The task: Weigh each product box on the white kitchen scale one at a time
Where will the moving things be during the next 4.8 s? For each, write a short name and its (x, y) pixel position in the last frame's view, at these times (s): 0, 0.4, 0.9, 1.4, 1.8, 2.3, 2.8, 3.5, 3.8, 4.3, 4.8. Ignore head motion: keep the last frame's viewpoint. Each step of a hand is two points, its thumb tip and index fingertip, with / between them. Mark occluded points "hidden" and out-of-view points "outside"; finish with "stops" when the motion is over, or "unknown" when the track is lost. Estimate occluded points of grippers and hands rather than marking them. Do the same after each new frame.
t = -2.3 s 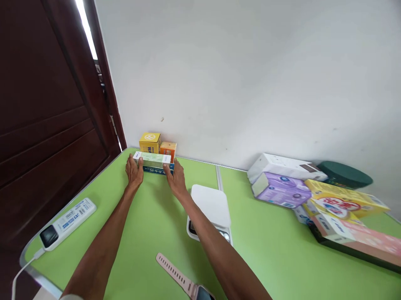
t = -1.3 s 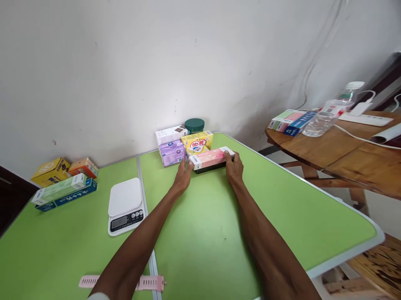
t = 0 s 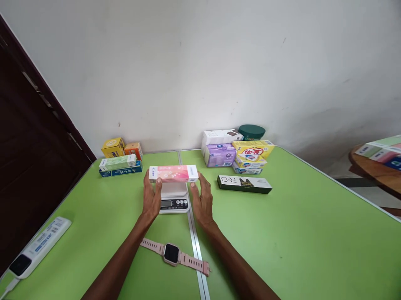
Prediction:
pink toothpaste box: (174, 173) (172, 180) (171, 180) (171, 180) (168, 183) (118, 157) stops
black and white long box: (244, 183) (244, 183) (244, 183) (244, 183) (244, 183) (244, 183) (244, 183) (245, 184) (242, 184) (168, 176) (172, 179)
left hand: (158, 177)/(149, 168) (152, 183)/(149, 178) (139, 181)/(145, 180) (149, 184)/(146, 178) (151, 185)/(146, 177) (108, 159)/(100, 158) (112, 163)/(95, 158) (237, 181)/(214, 172) (237, 179)/(213, 172) (152, 175)/(145, 170) (136, 178)/(139, 175)
right hand: (193, 183)/(194, 172) (197, 184)/(194, 179) (204, 184)/(198, 184) (198, 186)/(197, 178) (188, 190)/(188, 179) (129, 160)/(133, 155) (128, 162)/(137, 153) unknown

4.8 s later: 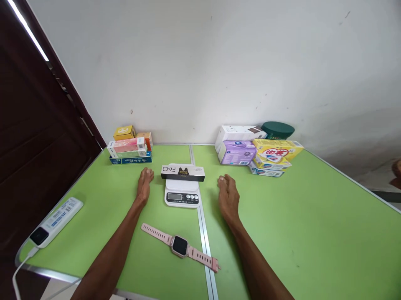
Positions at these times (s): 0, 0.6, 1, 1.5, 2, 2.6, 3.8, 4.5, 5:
black and white long box: (183, 172) (183, 172) (184, 173) (150, 155) (123, 140) stops
yellow and white soap box stack: (270, 166) (270, 166) (270, 166) (270, 166) (270, 166) (270, 166) (267, 164) (260, 202) (264, 215)
left hand: (147, 168)/(149, 165) (143, 168)/(148, 169) (167, 176)/(159, 167) (136, 157)/(130, 150) (116, 140)/(108, 138) (179, 154)/(167, 137) unknown
right hand: (222, 177)/(221, 174) (220, 178)/(221, 175) (204, 183)/(206, 172) (164, 162)/(171, 151) (130, 141)/(136, 134) (235, 167)/(237, 160) (281, 161)/(274, 160) (271, 214)/(274, 189) (271, 232)/(267, 209)

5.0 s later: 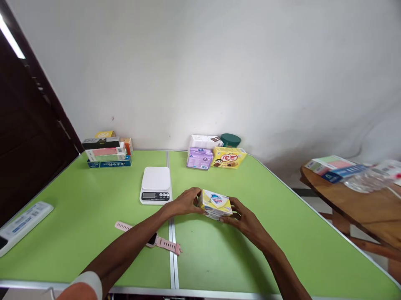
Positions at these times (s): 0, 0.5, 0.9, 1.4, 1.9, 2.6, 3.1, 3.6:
yellow and white soap box stack: (216, 204) (160, 176) (155, 175) (155, 175) (155, 175) (155, 174) (115, 171) (104, 170)
left hand: (207, 217)/(202, 199) (154, 186)/(151, 174) (150, 184)/(148, 169) (124, 169)/(130, 172) (127, 170)/(133, 170) (148, 174)/(146, 169) (105, 170)/(110, 168) (100, 172)/(98, 170)
right hand: (218, 216)/(219, 199) (162, 184)/(165, 171) (157, 181)/(163, 167) (181, 177)/(182, 174) (181, 177)/(180, 173) (154, 174)/(156, 171) unknown

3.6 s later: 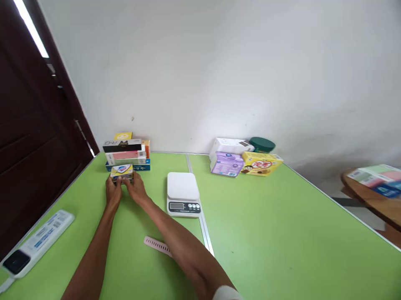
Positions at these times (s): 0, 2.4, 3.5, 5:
purple pack: (227, 164) (227, 164) (227, 164) (136, 170)
left hand: (120, 176)/(116, 174) (157, 177)/(158, 174) unknown

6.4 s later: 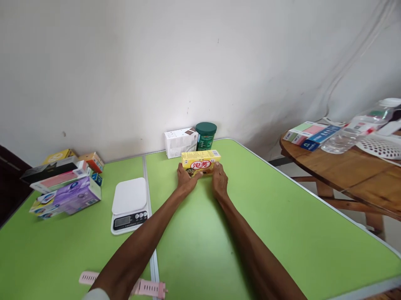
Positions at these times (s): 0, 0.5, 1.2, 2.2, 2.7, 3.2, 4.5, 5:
yellow snack box with red lettering: (201, 163) (136, 178) (129, 187) (125, 188) (62, 220) (32, 234) (32, 224) (32, 224)
large white box with brown squares: (181, 142) (181, 142) (181, 142) (181, 142) (181, 142) (181, 142) (181, 142) (175, 148)
left hand: (205, 173)/(182, 160) (132, 198)/(118, 181) (108, 206)/(103, 196) (111, 204)/(98, 189) (55, 227)/(42, 221) (48, 237)/outside (172, 148)/(160, 146) (167, 143)/(161, 146)
right hand: (218, 163)/(209, 166) (151, 186)/(150, 174) unknown

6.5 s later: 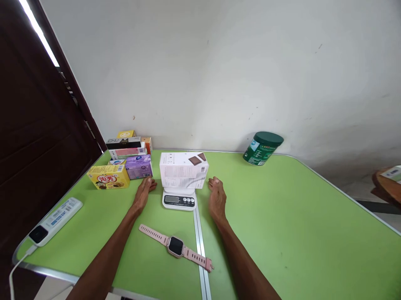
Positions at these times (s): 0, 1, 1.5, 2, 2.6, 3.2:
large white box with brown squares: (184, 171) (183, 172) (124, 190) (125, 179) stops
dark green tub: (263, 148) (263, 148) (263, 148) (263, 148) (263, 148) (255, 152)
left hand: (149, 177)/(152, 177) (172, 176)/(161, 165) (122, 199)/(107, 192) (124, 194)/(113, 188) (191, 203)/(177, 180) (212, 212)/(200, 189)
right hand: (216, 181)/(210, 177) (199, 169)/(194, 168) (137, 180)/(136, 175) (135, 178)/(148, 162) (305, 163)/(283, 160) (276, 143)/(257, 149)

